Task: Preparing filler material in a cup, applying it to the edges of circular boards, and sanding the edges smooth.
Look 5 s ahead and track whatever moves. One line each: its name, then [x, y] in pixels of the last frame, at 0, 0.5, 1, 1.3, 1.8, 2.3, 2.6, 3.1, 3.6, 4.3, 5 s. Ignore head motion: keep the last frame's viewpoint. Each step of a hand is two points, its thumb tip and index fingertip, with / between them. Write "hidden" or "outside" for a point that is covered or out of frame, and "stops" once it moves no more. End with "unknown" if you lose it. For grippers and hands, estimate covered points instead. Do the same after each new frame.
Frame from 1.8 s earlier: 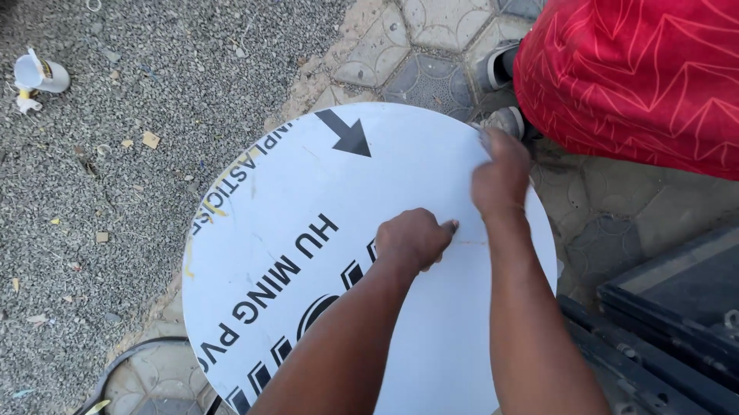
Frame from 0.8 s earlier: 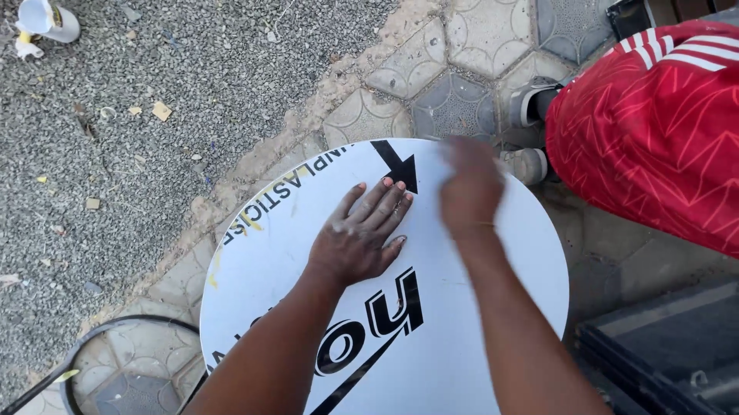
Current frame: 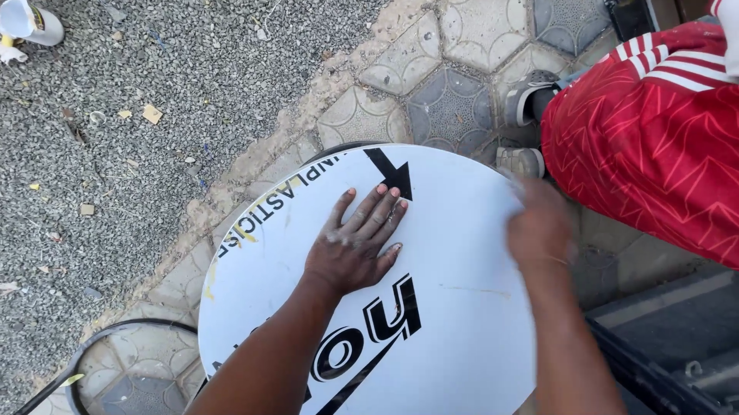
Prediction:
folded grey sandpaper with purple backing: [522, 190] [457, 158] [408, 158] [522, 185] [421, 156] [368, 158] [537, 210] [327, 168] [357, 155] [241, 255] [254, 213]
left hand: [399, 250]/[405, 205] [400, 250]/[405, 205] [399, 249]/[403, 209] [399, 249]/[405, 207] [404, 247]/[400, 218] [393, 249]/[386, 230] [401, 248]/[406, 208] [401, 243]/[395, 216] [391, 235]/[397, 199] [283, 303]/[288, 280] [304, 299]/[306, 288]
right hand: [518, 209]/[514, 176] [467, 176]/[446, 146] [398, 170]/[374, 142] [532, 205]/[525, 182] [407, 167]/[392, 137] [351, 167]/[334, 154] [533, 224]/[534, 193] [301, 189]/[286, 177] [340, 181]/[321, 170] [261, 285]/[225, 278] [255, 255]/[235, 239]

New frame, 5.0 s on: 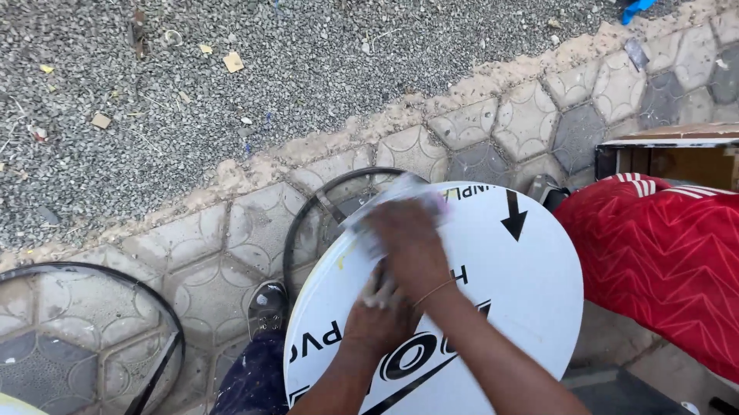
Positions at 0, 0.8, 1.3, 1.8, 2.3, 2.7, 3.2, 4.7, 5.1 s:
folded grey sandpaper with purple backing: [395, 207] [451, 192] [492, 196] [381, 245] [403, 293] [289, 258] [420, 203] [432, 194] [404, 210]
left hand: [422, 298]/[418, 289] [424, 296]/[430, 265] [423, 296]/[429, 264] [398, 290]/[400, 262] [385, 359]/[373, 284] [281, 288]/[279, 253] [392, 220]/[406, 199] [421, 205]/[434, 196] [400, 218]/[403, 208]
right hand: [378, 245]/[363, 223] [439, 215]/[431, 188] [474, 216]/[461, 183] [381, 243]/[366, 229] [416, 288]/[414, 278] [436, 248]/[448, 234] [432, 246]/[445, 229] stops

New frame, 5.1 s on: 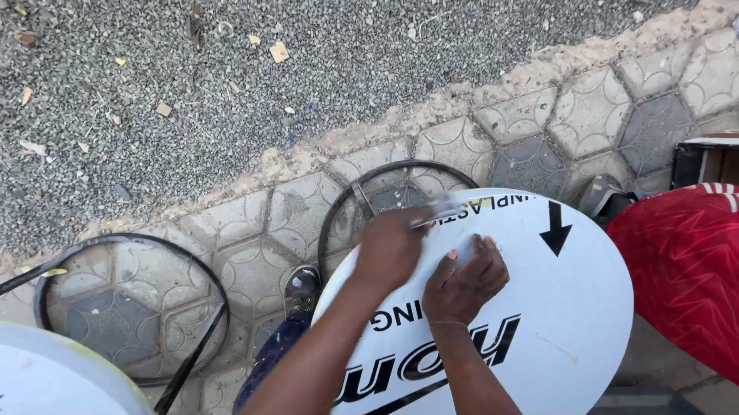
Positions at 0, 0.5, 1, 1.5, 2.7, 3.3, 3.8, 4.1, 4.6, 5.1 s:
folded grey sandpaper with purple backing: [433, 214] [393, 219] [466, 199] [345, 284] [339, 275] [415, 209] [330, 327] [373, 365] [421, 299] [383, 288]
left hand: [428, 223]/[433, 212] [388, 226]/[392, 224] [476, 223]/[470, 208] [352, 298]/[358, 274] [338, 292]/[346, 268] [392, 245]/[399, 220] [307, 345]/[315, 317] [326, 385]/[346, 347] [459, 324]/[420, 295] [379, 301]/[396, 291]
right hand: [455, 253]/[474, 238] [455, 253]/[474, 235] [463, 250]/[472, 235] [458, 257]/[480, 239] [460, 253]/[480, 236] [460, 248]/[480, 231] [462, 213]/[475, 202] [464, 231]/[485, 223] [482, 235]/[508, 228] [448, 251]/[478, 244]

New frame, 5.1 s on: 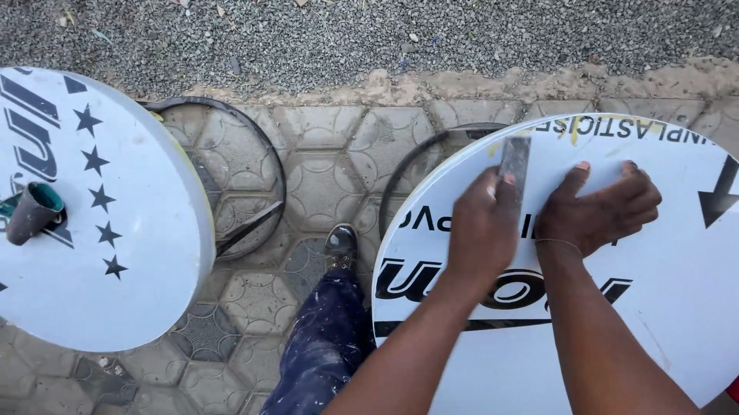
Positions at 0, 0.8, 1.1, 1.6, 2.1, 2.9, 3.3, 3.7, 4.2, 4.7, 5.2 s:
folded grey sandpaper with purple backing: [513, 171] [520, 130] [451, 166] [375, 249] [388, 245] [386, 259] [403, 232] [416, 198] [453, 176] [358, 294] [360, 267]
left hand: [508, 177]/[520, 184] [483, 164]/[497, 142] [437, 190]/[447, 170] [379, 264]/[385, 246] [384, 272]/[389, 246] [391, 286]/[387, 259] [398, 261]/[397, 234] [403, 233]/[403, 206] [441, 197]/[442, 177] [360, 312]/[358, 326] [353, 295]/[357, 280]
right hand: [586, 169]/[627, 170] [581, 172]/[622, 170] [581, 168]/[620, 167] [580, 169]/[620, 169] [593, 166]/[624, 169] [488, 235]/[528, 217] [486, 235]/[528, 217] [481, 236]/[525, 218] [481, 234]/[525, 216] [486, 238]/[527, 221] [487, 236]/[526, 219]

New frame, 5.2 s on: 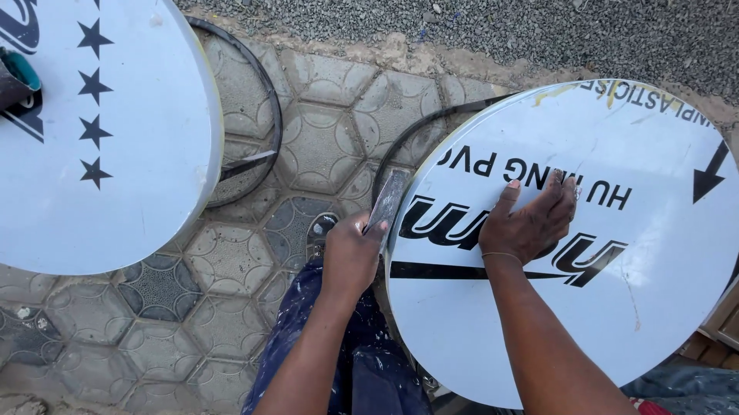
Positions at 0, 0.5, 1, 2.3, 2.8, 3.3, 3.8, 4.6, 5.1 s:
folded grey sandpaper with purple backing: [388, 202] [450, 145] [453, 146] [388, 169] [450, 105] [409, 92] [404, 287] [453, 404] [352, 263]
left hand: [381, 227]/[381, 217] [454, 166]/[449, 152] [449, 164]/[445, 154] [387, 161]/[377, 163] [465, 81]/[456, 97] [429, 85]/[411, 101] [402, 206]/[371, 198] [456, 273]/[443, 291] [459, 259]/[436, 264]
right hand: [517, 184]/[556, 171] [515, 183]/[556, 169] [513, 183]/[555, 170] [520, 189]/[555, 174] [494, 198]/[543, 204] [502, 187]/[514, 177] [432, 305]/[437, 289] [456, 410]/outside [377, 270]/[374, 270]

